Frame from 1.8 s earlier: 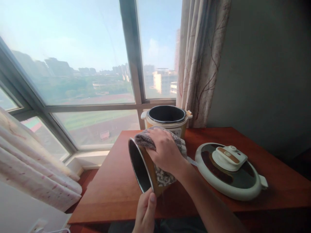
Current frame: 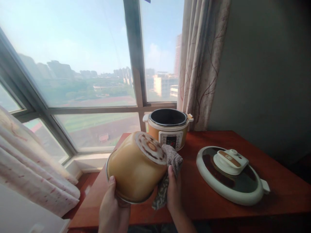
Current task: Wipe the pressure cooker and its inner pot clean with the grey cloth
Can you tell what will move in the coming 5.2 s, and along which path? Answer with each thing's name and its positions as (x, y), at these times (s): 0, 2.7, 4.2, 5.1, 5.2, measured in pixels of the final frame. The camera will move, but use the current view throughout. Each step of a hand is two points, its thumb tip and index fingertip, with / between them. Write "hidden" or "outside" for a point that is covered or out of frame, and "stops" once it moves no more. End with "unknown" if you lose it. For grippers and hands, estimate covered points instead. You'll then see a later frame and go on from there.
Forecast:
golden inner pot: (136, 168) (145, 169) (138, 170) (125, 168) (120, 167)
grey patterned cloth: (168, 172) (164, 175) (176, 181) (186, 175) (182, 176)
left hand: (118, 177)/(118, 165) (131, 188)/(135, 181) (117, 178)/(121, 170) (103, 176)/(104, 168) (98, 176)/(100, 168)
right hand: (170, 167)/(171, 157) (157, 187)/(147, 167) (169, 199)/(164, 172) (194, 158)/(182, 158) (190, 157)/(177, 159)

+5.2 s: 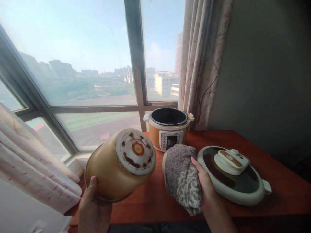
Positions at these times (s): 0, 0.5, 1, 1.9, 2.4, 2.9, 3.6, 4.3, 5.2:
golden inner pot: (121, 166) (115, 165) (126, 159) (150, 148) (162, 139) (171, 107) (169, 107) (170, 115) (172, 122)
grey patterned cloth: (182, 177) (170, 188) (170, 193) stops
gold and white pressure cooker body: (169, 130) (169, 130) (169, 130) (169, 130) (169, 130) (169, 130) (169, 130) (169, 130) (169, 144)
right hand: (190, 157)/(178, 158) (184, 171)/(187, 160) (187, 179)/(181, 163) (178, 130)/(178, 119) (193, 123)/(194, 112) (192, 95)/(191, 91) (183, 97)/(185, 96) (183, 115)/(185, 113) (188, 122)/(186, 119)

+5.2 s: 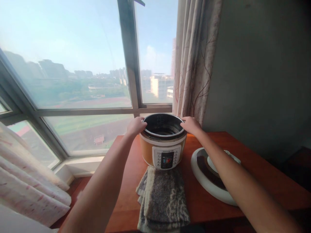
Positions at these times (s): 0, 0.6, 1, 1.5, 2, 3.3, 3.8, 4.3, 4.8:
golden inner pot: (164, 126) (164, 127) (158, 127) (158, 127) (158, 127) hidden hidden hidden hidden
white and brown cooker lid: (219, 174) (219, 174) (221, 173) (223, 157) (184, 120) (161, 125) stops
left hand: (144, 125)/(146, 122) (144, 123)/(144, 119) (139, 122)/(142, 121) (138, 124)/(141, 123) stops
right hand: (182, 124)/(180, 122) (194, 125)/(194, 121) (212, 154)/(218, 154) (220, 140)/(221, 141) (182, 104)/(187, 102) (155, 112)/(160, 109) stops

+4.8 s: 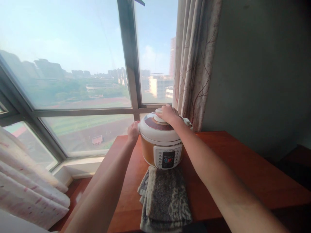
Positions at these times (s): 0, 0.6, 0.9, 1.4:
left hand: (136, 123)/(141, 123) (135, 123)/(139, 123) (133, 129)/(138, 130) (139, 126)/(142, 125)
right hand: (156, 114)/(161, 111) (168, 107)/(169, 109) (199, 118)/(195, 122) (192, 126)/(192, 127)

